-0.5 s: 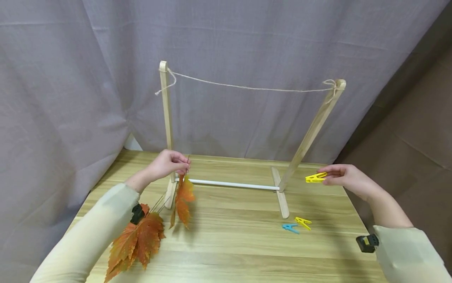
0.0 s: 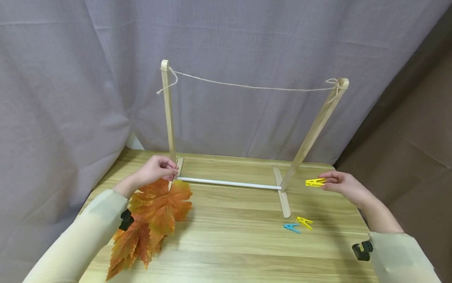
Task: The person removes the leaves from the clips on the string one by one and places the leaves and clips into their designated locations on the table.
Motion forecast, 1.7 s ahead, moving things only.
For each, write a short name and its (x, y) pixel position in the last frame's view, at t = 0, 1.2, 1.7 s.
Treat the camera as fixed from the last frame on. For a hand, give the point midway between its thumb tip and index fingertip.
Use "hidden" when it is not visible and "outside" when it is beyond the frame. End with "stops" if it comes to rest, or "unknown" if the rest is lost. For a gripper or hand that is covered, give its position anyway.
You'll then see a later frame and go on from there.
orange maple leaf: (162, 206) (133, 225) (139, 228)
yellow clothespin: (315, 182) (312, 206) (311, 214)
left hand: (185, 172) (160, 190) (159, 195)
right hand: (325, 181) (324, 208) (324, 216)

